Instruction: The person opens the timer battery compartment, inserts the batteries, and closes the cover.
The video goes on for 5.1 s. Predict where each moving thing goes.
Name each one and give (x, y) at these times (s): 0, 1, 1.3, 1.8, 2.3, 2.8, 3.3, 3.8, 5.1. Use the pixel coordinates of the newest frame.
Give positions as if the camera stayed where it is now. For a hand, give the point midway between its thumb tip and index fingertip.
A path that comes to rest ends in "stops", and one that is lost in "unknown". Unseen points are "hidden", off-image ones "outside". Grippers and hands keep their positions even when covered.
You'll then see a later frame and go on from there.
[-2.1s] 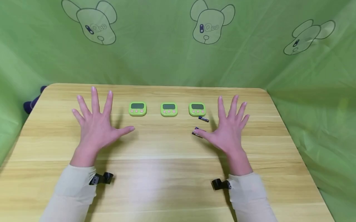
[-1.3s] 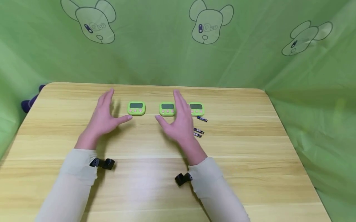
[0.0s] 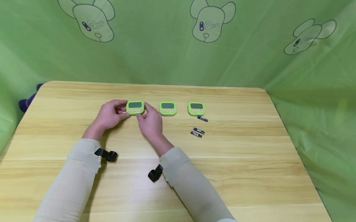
green digital timer: (135, 108) (131, 113) (132, 117) (145, 123) (160, 127) stops
green battery cover: hidden hidden hidden hidden (166, 127) (167, 128) (166, 129) (167, 129) (177, 131)
left hand: (137, 108) (135, 114) (137, 118) (148, 124) (162, 126) stops
right hand: (150, 108) (146, 115) (146, 121) (157, 127) (174, 130) (179, 126) (175, 128) (175, 128) (187, 132)

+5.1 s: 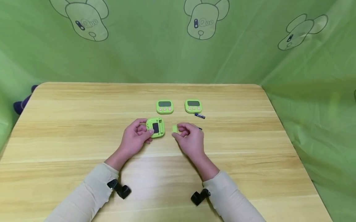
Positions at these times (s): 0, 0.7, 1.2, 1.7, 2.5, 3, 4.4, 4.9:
dark AAA battery: (194, 131) (194, 131) (189, 132) (182, 130) (166, 128) (160, 126) (163, 124) (162, 124)
right hand: (184, 130) (201, 132) (198, 133) (191, 131) (177, 130) (170, 130) (172, 126) (173, 124)

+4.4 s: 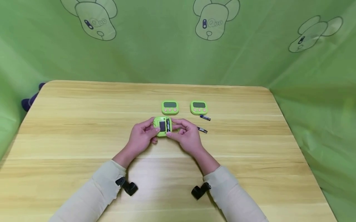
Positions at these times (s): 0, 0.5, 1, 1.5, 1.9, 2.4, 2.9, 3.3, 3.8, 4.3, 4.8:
green digital timer: (163, 126) (163, 126) (163, 126) (162, 126) (163, 127) (163, 127) (162, 128) (161, 126) (157, 122) (154, 118) (143, 111)
green battery cover: hidden hidden (179, 130) (181, 125) (174, 126) (169, 126) (168, 127) (167, 126) hidden hidden hidden
left hand: (168, 123) (167, 122) (167, 122) (167, 123) (168, 123) (168, 123) (167, 123) (166, 123) (162, 119) (157, 119) (147, 113)
right hand: (178, 127) (179, 125) (186, 130) (186, 127) (182, 124) (179, 124) (177, 127) (177, 128) (172, 128) (169, 123) (158, 115)

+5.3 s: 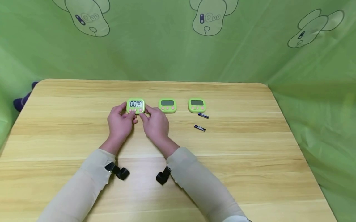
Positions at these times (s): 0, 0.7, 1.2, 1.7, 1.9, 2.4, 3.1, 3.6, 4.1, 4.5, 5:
green digital timer: (167, 105) (167, 105) (167, 105) (167, 105) (167, 105) (168, 106) (165, 115) (164, 120) (163, 122) stops
left hand: (140, 107) (138, 107) (156, 119) (169, 113) (170, 110) (171, 108) (167, 118) (166, 120) (166, 120) stops
right hand: (151, 109) (153, 111) (167, 122) (183, 113) (183, 110) (181, 108) (179, 118) (178, 124) (180, 120) stops

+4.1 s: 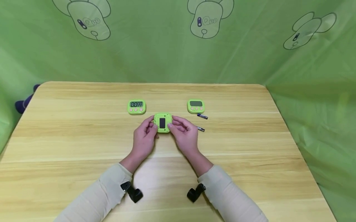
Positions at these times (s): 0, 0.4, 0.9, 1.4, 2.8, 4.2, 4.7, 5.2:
green battery cover: (169, 121) (169, 123) (170, 122) (169, 121) (175, 127) stops
dark AAA battery: (201, 129) (201, 129) (201, 129) (201, 129) (201, 129) (183, 126) (172, 121) (164, 120)
right hand: (179, 121) (178, 122) (177, 121) (178, 122) (202, 130) (189, 126) (182, 122) (174, 125)

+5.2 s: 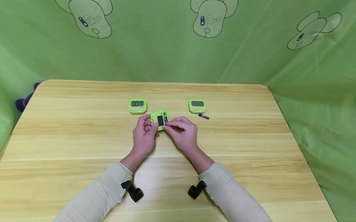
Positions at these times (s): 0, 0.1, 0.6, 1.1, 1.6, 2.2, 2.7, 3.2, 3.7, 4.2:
green battery cover: (176, 127) (176, 127) (176, 127) (176, 127) (176, 127) (176, 127) (176, 127) (176, 127) (173, 123) (169, 121)
right hand: (175, 126) (174, 126) (177, 121) (176, 120) (176, 120) (176, 119) (182, 123) (184, 127) (183, 121) (179, 120)

